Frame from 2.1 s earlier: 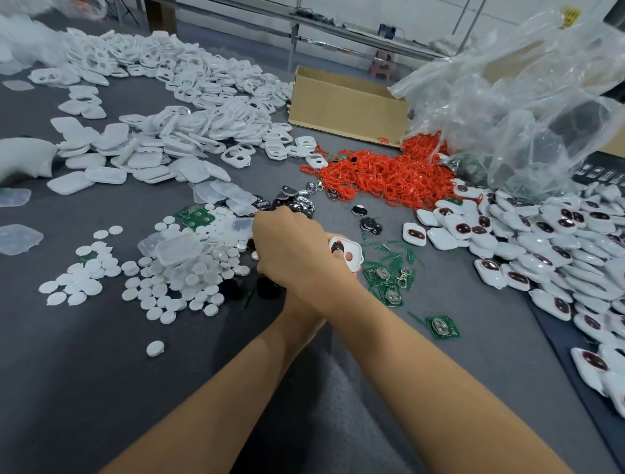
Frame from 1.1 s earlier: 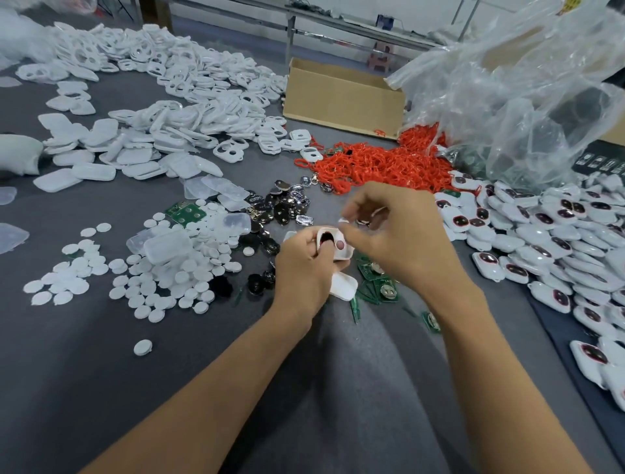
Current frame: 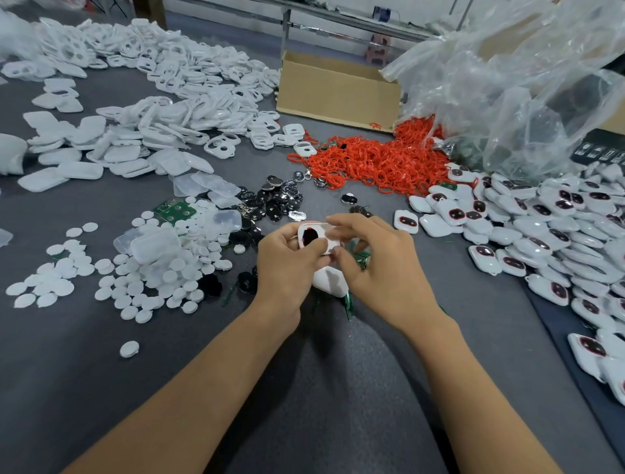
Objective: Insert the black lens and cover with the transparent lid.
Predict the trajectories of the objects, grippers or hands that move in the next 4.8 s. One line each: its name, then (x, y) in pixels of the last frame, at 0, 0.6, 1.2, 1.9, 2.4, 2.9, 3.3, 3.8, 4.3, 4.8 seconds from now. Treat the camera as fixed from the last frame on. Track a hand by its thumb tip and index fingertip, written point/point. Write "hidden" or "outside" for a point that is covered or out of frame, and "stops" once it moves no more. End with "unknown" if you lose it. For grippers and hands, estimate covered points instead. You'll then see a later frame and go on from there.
transparent lid: (227, 220) (227, 220) (227, 220) (227, 219) (231, 199) (265, 187) (323, 224) (318, 232) stops
left hand: (324, 245)/(328, 228) (318, 247)/(322, 229) (339, 252)/(319, 222) (320, 256)/(322, 243) (332, 256)/(326, 236) (338, 258)/(326, 230) (343, 253)/(327, 225) (340, 247)/(323, 220) (341, 252)/(327, 222) (335, 252)/(323, 225)
right hand: (339, 251)/(326, 218) (394, 249)/(382, 244) (364, 271)/(365, 256) (244, 212)/(253, 207) (251, 212)/(249, 207) (282, 184)/(273, 184) (336, 223)/(337, 208) (333, 226)/(333, 233) (336, 229)/(343, 229) (374, 264)/(362, 251)

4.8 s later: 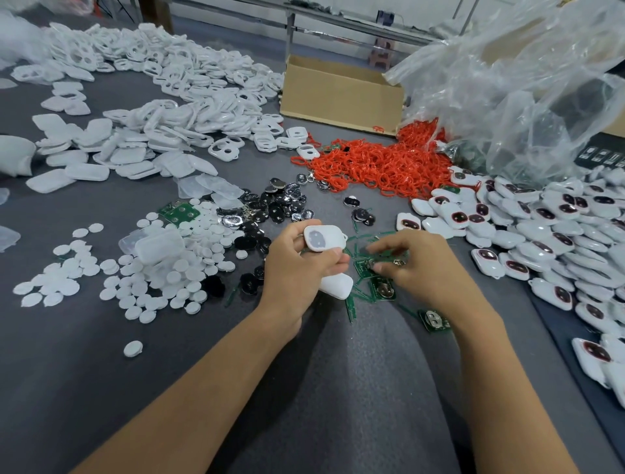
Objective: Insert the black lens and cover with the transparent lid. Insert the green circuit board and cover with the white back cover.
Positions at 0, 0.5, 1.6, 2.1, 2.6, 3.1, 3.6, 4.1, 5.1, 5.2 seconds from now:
white front shell with black lens: (324, 237) (327, 239) (331, 242) (331, 241) (331, 243) (327, 244) (311, 235) (306, 229) (326, 241) (329, 244)
green circuit board: (367, 266) (364, 247) (334, 241) (334, 239) (333, 240) (327, 241) (311, 234) (306, 227) (325, 239) (328, 241)
white back cover: (336, 285) (336, 285) (336, 285) (336, 285) (336, 285) (336, 285) (336, 285) (348, 272) (356, 239) (353, 241)
left hand: (337, 254)/(325, 227) (339, 255)/(326, 226) (342, 257)/(342, 229) (338, 256)/(342, 229) (336, 245)/(341, 230) (331, 242)/(339, 236) (306, 239)/(315, 223) (299, 232)/(305, 217) (321, 242)/(332, 229) (331, 245)/(341, 234)
right hand: (376, 266)/(364, 253) (378, 251)/(375, 247) (347, 248)/(342, 234) (349, 245)/(343, 231) (347, 246)/(341, 232) (324, 217)/(311, 208) (336, 282)/(340, 271) (340, 283)/(335, 264) (352, 256)/(355, 231) (353, 257)/(353, 227)

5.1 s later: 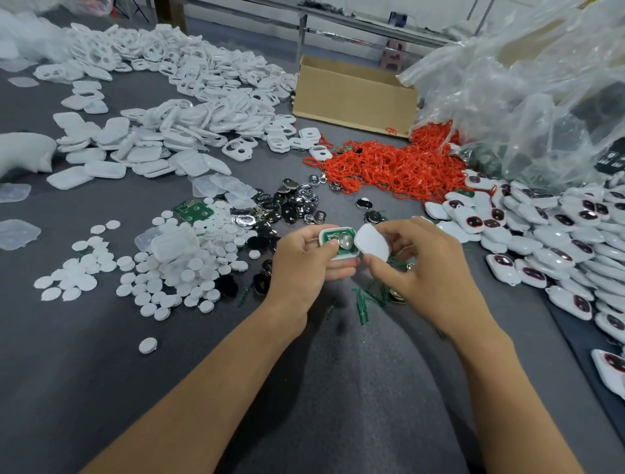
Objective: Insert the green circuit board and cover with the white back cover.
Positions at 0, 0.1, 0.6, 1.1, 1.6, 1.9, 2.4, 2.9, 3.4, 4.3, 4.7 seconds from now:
white front shell with black lens: (339, 243) (342, 246) (358, 253) (349, 246) (351, 253) (354, 254) (354, 248) stops
green circuit board: (339, 241) (341, 243) (359, 250) (350, 243) (354, 252) (364, 242) (439, 245) (447, 261) (468, 264) stops
white back cover: (371, 242) (368, 244) (391, 226) (399, 241) (406, 269) stops
left hand: (334, 244)/(346, 231) (344, 247)/(355, 237) (341, 233)/(363, 238) (350, 250)/(353, 233) (365, 272)/(366, 243) (364, 268)/(362, 242) (357, 262)/(358, 241) stops
right hand: (365, 259)/(369, 234) (367, 260)/(367, 230) (393, 239)/(385, 206) (399, 253)/(395, 234) (369, 257)/(360, 244) (379, 246)/(371, 236) (454, 252)/(435, 230) (448, 254)/(453, 243) (463, 276)/(467, 257) (465, 274)/(473, 273) (471, 273)/(481, 275)

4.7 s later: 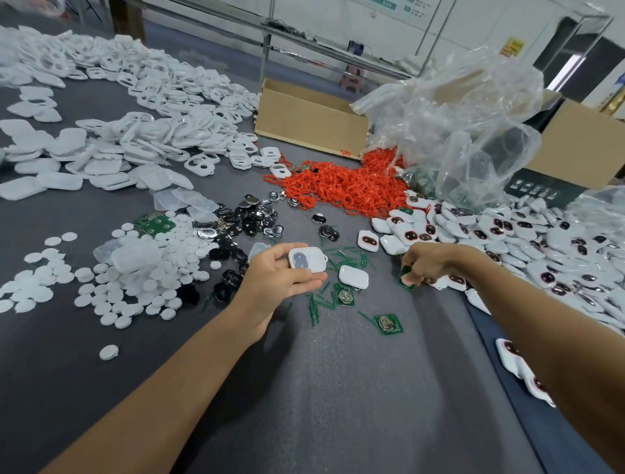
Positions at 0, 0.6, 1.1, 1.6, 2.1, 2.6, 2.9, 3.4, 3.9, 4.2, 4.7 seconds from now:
green circuit board: (406, 275) (407, 274) (408, 272) (398, 275) (399, 275) (412, 293) (417, 272) (384, 270) (386, 278) (386, 276) (375, 252)
left hand: (309, 274)/(310, 251) (310, 276)/(312, 253) (307, 276)/(310, 252) (306, 276)/(308, 252) (307, 276)/(311, 252) (308, 276)/(311, 251) (309, 274)/(312, 250) (311, 276)/(316, 251) (317, 281)/(319, 255) stops
right hand: (408, 280)/(415, 281) (410, 282)/(416, 281) (401, 285)/(402, 284) (394, 287)/(397, 284) (395, 285)/(395, 283) (413, 296)/(405, 294) (403, 278)/(409, 263) (377, 272)/(392, 278) (390, 273)/(389, 273) (387, 274)/(394, 280) (381, 253)/(382, 252)

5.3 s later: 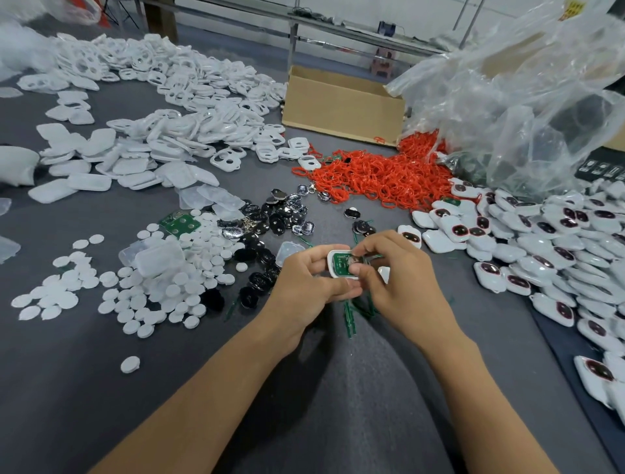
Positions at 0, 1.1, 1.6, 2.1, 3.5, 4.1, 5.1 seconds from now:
white front shell with black lens: (344, 265) (344, 262) (346, 262) (342, 264) (347, 274) (336, 249) (346, 253)
white back cover: (384, 274) (384, 274) (392, 277) (356, 263) (347, 270) hidden hidden
left hand: (357, 287)/(353, 253) (353, 286)/(352, 252) (348, 284)/(348, 250) (357, 290)/(355, 254) (335, 260)/(349, 259) (329, 253)/(329, 231) (337, 256)/(341, 235)
right hand: (356, 265)/(355, 256) (361, 254)/(354, 244) (389, 285)/(389, 264) (359, 274)/(348, 250) (352, 263)/(349, 271) (342, 260)/(340, 242) (336, 271)/(344, 237)

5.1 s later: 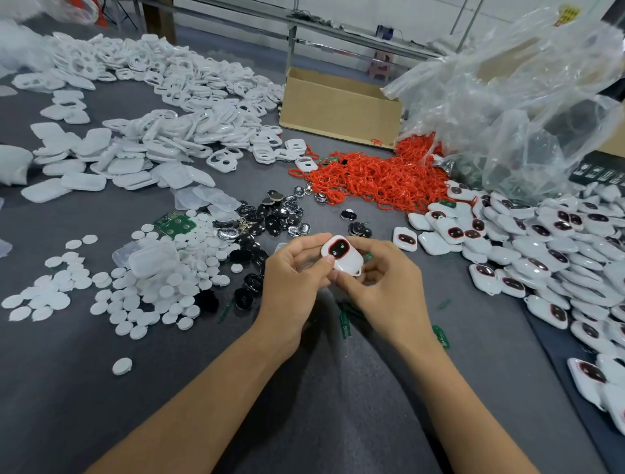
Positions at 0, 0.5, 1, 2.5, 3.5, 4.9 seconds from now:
white front shell with black lens: (342, 255) (349, 247) (338, 249) (336, 251) (347, 248) (355, 248)
white back cover: hidden (353, 249) (342, 251) (339, 252) hidden hidden
left hand: (333, 258)/(336, 237) (278, 216)/(313, 224) (290, 220)/(317, 225) (279, 219)/(309, 223) (282, 220)/(320, 230) (284, 226)/(317, 234)
right hand: (331, 273)/(339, 239) (336, 261)/(356, 234) (321, 269)/(336, 233) (309, 268)/(334, 244) (344, 260)/(356, 241) (350, 258)/(355, 230)

